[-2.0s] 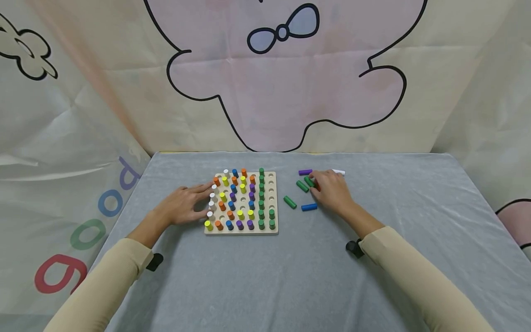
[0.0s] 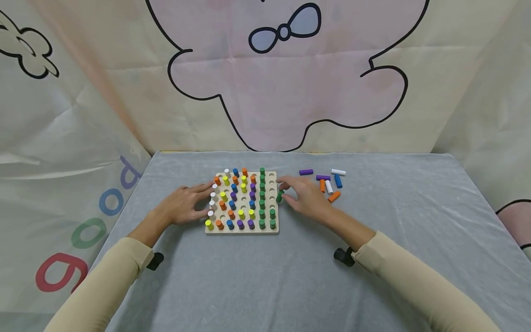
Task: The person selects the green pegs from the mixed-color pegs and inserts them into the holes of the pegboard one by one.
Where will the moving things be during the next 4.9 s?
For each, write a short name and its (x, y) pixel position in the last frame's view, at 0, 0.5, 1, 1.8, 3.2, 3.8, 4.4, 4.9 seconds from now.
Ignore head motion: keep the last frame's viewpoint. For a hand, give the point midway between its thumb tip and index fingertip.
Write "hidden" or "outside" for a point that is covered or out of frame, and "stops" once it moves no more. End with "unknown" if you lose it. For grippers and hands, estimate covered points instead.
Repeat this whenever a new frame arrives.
green peg: (280, 196) (273, 201) stops
green peg: (303, 185) (303, 185) (303, 185) hidden (303, 183) (292, 185) (278, 190) (273, 192)
right hand: (282, 190) (276, 195) (274, 198) (296, 184) (308, 179) (296, 180) (281, 185) (276, 188)

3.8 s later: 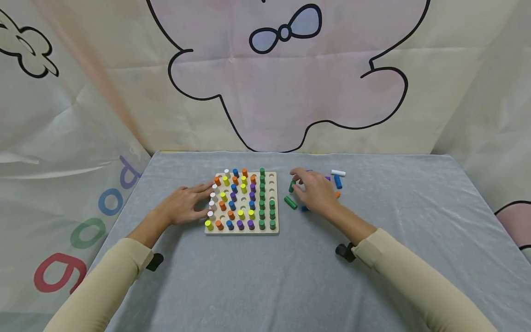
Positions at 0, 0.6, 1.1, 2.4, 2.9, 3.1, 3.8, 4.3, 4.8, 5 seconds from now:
green peg: (292, 185) (278, 191) (273, 193) stops
green peg: (290, 202) (290, 202) (290, 202) (290, 202) (290, 202) (290, 202) (289, 199) (287, 192) (279, 185) (276, 184)
right hand: (296, 180) (281, 185) (276, 188) (291, 192) (296, 202) (296, 204) (295, 198) (289, 187) (282, 179) (278, 179)

